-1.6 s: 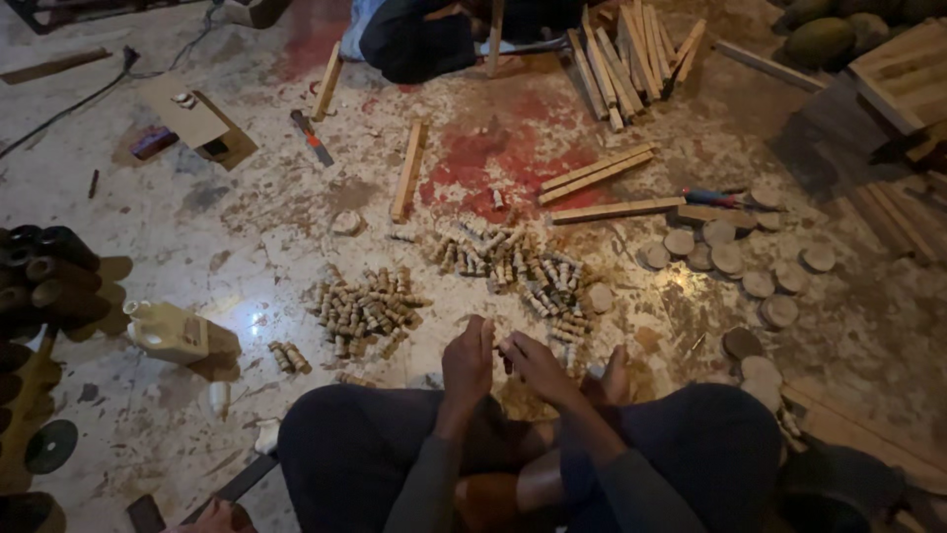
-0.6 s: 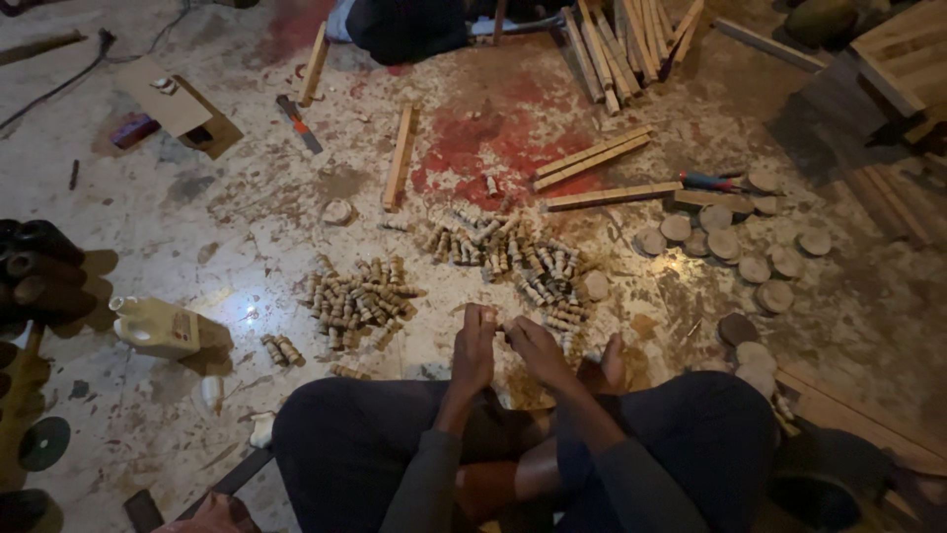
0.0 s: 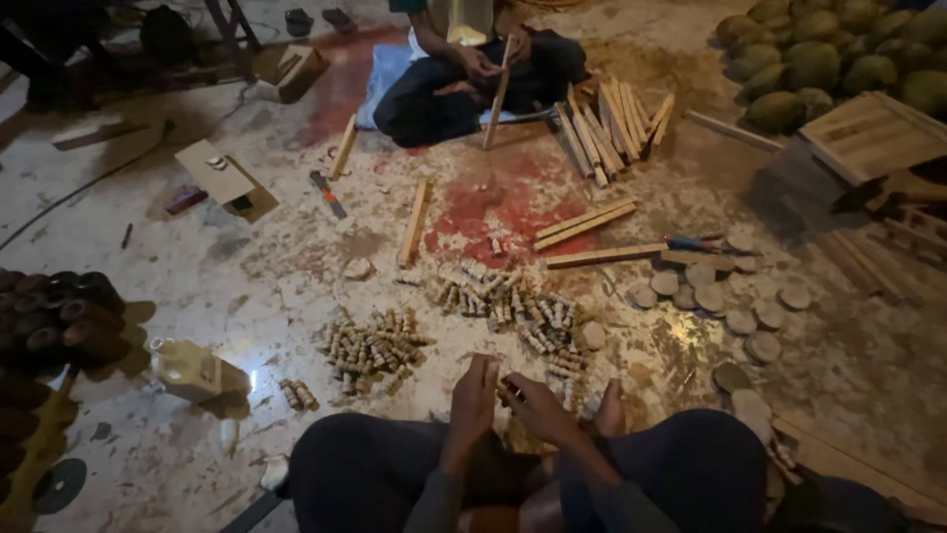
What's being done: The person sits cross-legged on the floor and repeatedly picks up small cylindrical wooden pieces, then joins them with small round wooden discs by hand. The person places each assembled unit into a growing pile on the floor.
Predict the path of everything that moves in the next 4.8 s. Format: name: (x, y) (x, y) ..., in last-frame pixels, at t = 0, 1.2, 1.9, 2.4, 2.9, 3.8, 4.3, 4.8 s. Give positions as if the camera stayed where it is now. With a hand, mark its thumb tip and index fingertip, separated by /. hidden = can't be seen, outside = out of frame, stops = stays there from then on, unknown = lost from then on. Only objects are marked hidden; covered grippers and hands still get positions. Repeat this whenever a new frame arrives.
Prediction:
small turned wooden peg: (505, 386) (492, 362) (397, 391) (411, 391) (481, 358) stops
small reddish sandpaper piece: (493, 366) (452, 334) (254, 266) (266, 266) (459, 341) (475, 346) (469, 356) (471, 355)
left hand: (492, 361)/(497, 360) (431, 326)/(449, 316) (148, 394)/(157, 345) (175, 379)/(214, 349) (452, 337)/(464, 331) (475, 342)/(477, 340) (471, 348)/(473, 352) (472, 350)/(472, 353)
right hand: (500, 394)/(508, 387) (489, 374)/(492, 369) (386, 410)/(388, 401) (393, 397)/(397, 394) (484, 366)/(485, 364) (485, 358)/(476, 362) (487, 371)/(492, 366) (489, 363)/(487, 372)

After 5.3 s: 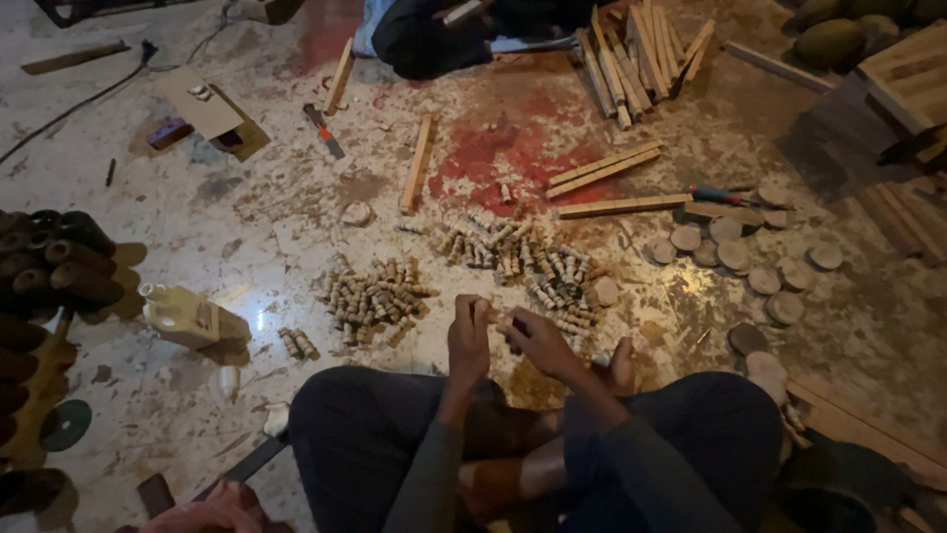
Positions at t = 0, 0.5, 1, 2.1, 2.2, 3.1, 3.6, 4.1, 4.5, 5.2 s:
small turned wooden peg: (502, 318) (497, 319) (494, 327) (521, 338) (517, 337) (515, 342) (514, 323) (502, 346) (498, 339) (496, 333)
small reddish sandpaper piece: (484, 309) (482, 310) (478, 316) (504, 327) (502, 329) (495, 345) (466, 323) (493, 339) (489, 333) (481, 323)
left hand: (481, 306)/(483, 307) (481, 302)/(488, 306) (477, 306)/(482, 310) (505, 319)/(511, 318) (504, 320)/(511, 318) (498, 320)/(510, 325) (467, 312)/(480, 310) (496, 333)/(498, 330) (488, 327)/(490, 332) (475, 314)/(483, 315)
right hand: (499, 329)/(505, 332) (502, 328)/(506, 317) (498, 335)/(504, 324) (515, 343)/(519, 336) (513, 344)/(520, 338) (507, 333)/(510, 325) (508, 318)/(509, 310) (500, 348)/(505, 346) (495, 346)/(494, 341) (493, 337)/(497, 336)

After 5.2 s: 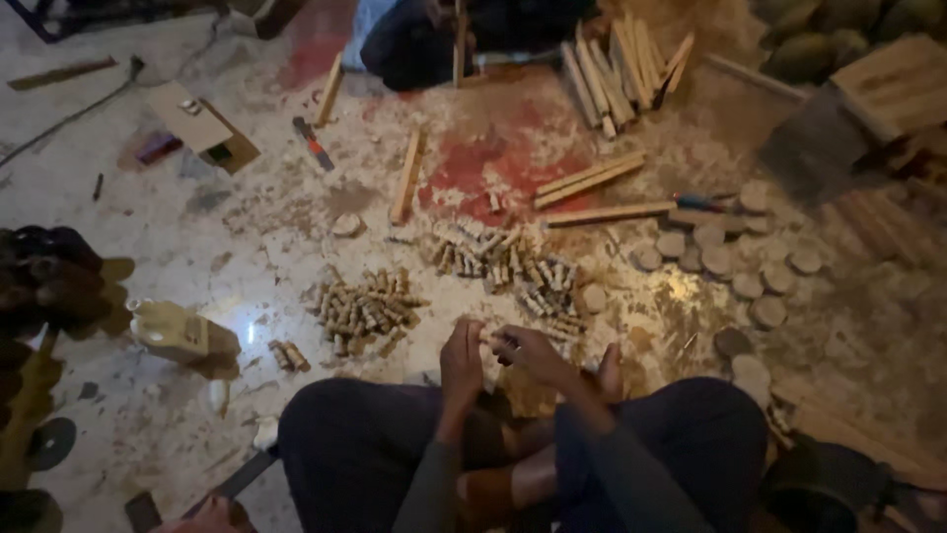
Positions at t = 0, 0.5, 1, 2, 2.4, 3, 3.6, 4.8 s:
small turned wooden peg: (494, 341) (489, 336) (492, 327) (490, 308) (494, 315) (501, 324) hidden hidden
small reddish sandpaper piece: (479, 332) (475, 328) (467, 333) (462, 308) (479, 314) (492, 328) hidden (450, 310)
left hand: (473, 322)/(481, 323) (472, 321)/(482, 321) (454, 311)/(471, 312) (456, 315)/(457, 298) (479, 321)/(482, 307) (491, 330)/(495, 320) (415, 310)/(421, 304) (451, 312)/(454, 307)
right hand: (492, 345)/(495, 344) (490, 340)/(491, 347) (494, 335)/(496, 323) (499, 319)/(505, 305) (496, 324)/(496, 312) (503, 314)/(511, 330) (497, 348)/(508, 351) (507, 268)/(519, 269)

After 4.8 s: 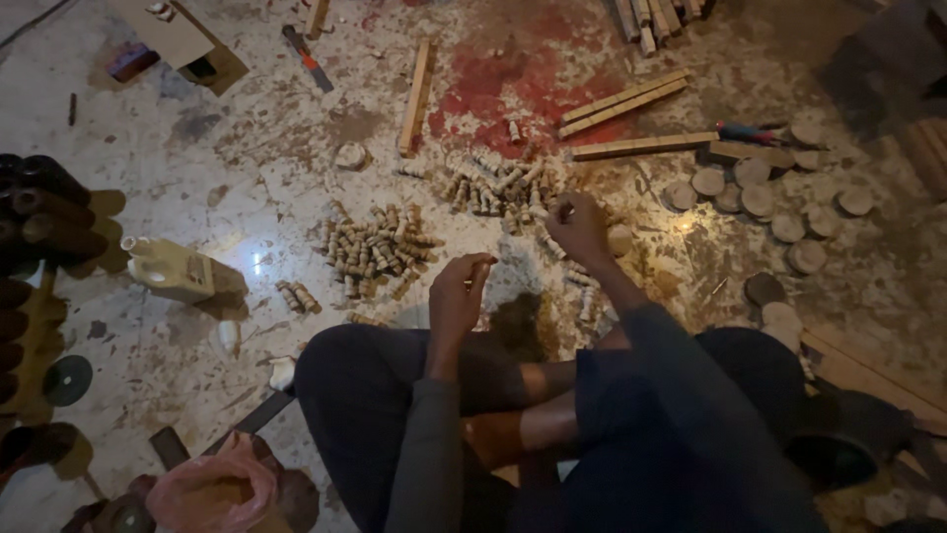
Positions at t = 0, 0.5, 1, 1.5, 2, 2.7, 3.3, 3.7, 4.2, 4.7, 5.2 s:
small turned wooden peg: (549, 216) (546, 266) (543, 262) (525, 255) (525, 271) (517, 269) stops
small reddish sandpaper piece: (485, 261) (521, 267) (507, 248) (517, 249) (518, 262) (504, 263) (506, 258) (502, 260) stops
left hand: (486, 263)/(489, 258) (520, 269)/(520, 261) (501, 254)/(501, 244) (515, 256)/(516, 238) (521, 258)/(519, 259) (503, 250)/(511, 260) (499, 244)/(513, 255) (496, 246)/(510, 257) (493, 249)/(508, 261) stops
right hand: (543, 214)/(557, 216) (535, 268)/(546, 257) (527, 266)/(536, 248) (523, 262)/(518, 247) (522, 279)/(520, 284) (522, 276)/(526, 271) (519, 272)/(520, 274) (521, 275)/(523, 268) (520, 270)/(521, 271) (517, 277)/(516, 279) (515, 278)/(512, 273)

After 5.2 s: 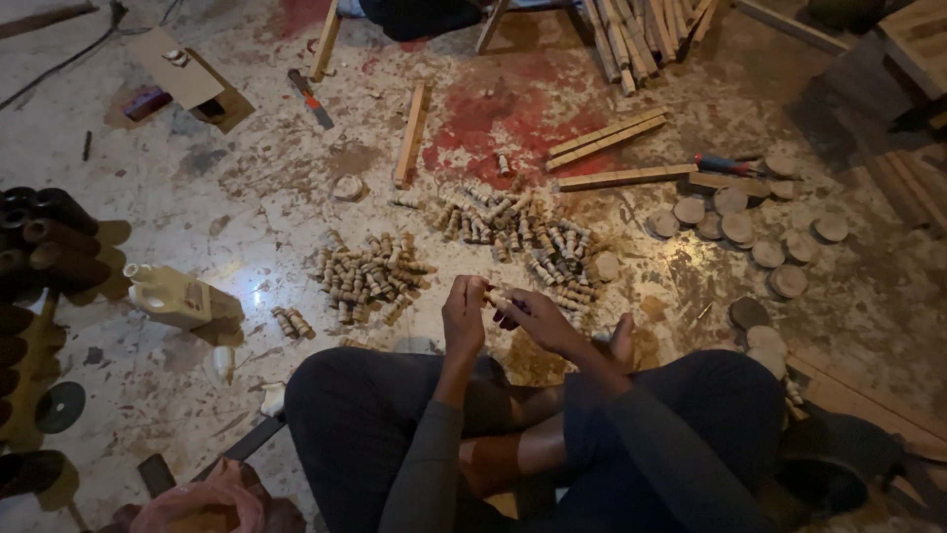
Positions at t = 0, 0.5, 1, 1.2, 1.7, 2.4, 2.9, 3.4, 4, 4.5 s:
small turned wooden peg: (497, 299) (498, 298) (497, 296) (495, 296) (509, 269) (507, 291) (503, 297) (501, 299) (505, 291) (524, 270)
left hand: (474, 279)/(486, 287) (475, 279)/(489, 287) (476, 279)/(490, 287) (475, 278)/(490, 291) (450, 277)/(473, 275) (486, 281)/(495, 276) (480, 280)/(492, 282) (479, 283)/(488, 287) (474, 277)/(495, 282) (462, 274)/(478, 269)
right hand: (498, 307)/(496, 303) (502, 304)/(506, 307) (501, 304)/(499, 312) (501, 310)/(504, 302) (512, 283)/(513, 271) (507, 291)/(502, 302) (501, 303)/(504, 316) (505, 301)/(501, 309) (510, 298)/(512, 286) (520, 282)/(521, 264)

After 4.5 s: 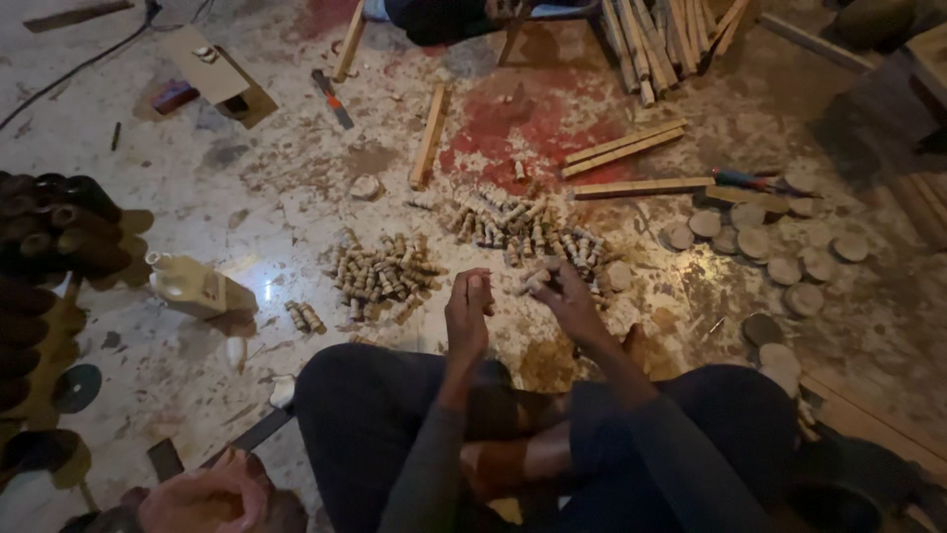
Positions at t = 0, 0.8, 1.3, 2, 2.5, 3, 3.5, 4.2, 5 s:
small turned wooden peg: (536, 277) (514, 308) (514, 309) (518, 314) (511, 316) (514, 308) stops
small reddish sandpaper piece: (481, 284) (503, 296) (504, 297) (509, 305) (501, 306) (497, 294) stops
left hand: (474, 277)/(490, 274) (500, 291)/(507, 291) (502, 292)/(510, 295) (510, 301)/(511, 300) (504, 303)/(503, 304) (493, 294)/(501, 290) (498, 291)/(507, 295) (493, 291)/(502, 289) (495, 287)/(512, 291)
right hand: (532, 288)/(533, 271) (514, 318)/(515, 319) (516, 317)/(512, 312) (517, 316)/(516, 319) (512, 323)/(514, 314) (516, 313)/(519, 315) (513, 314)/(514, 307) (511, 315)/(511, 320) (514, 313)/(516, 304)

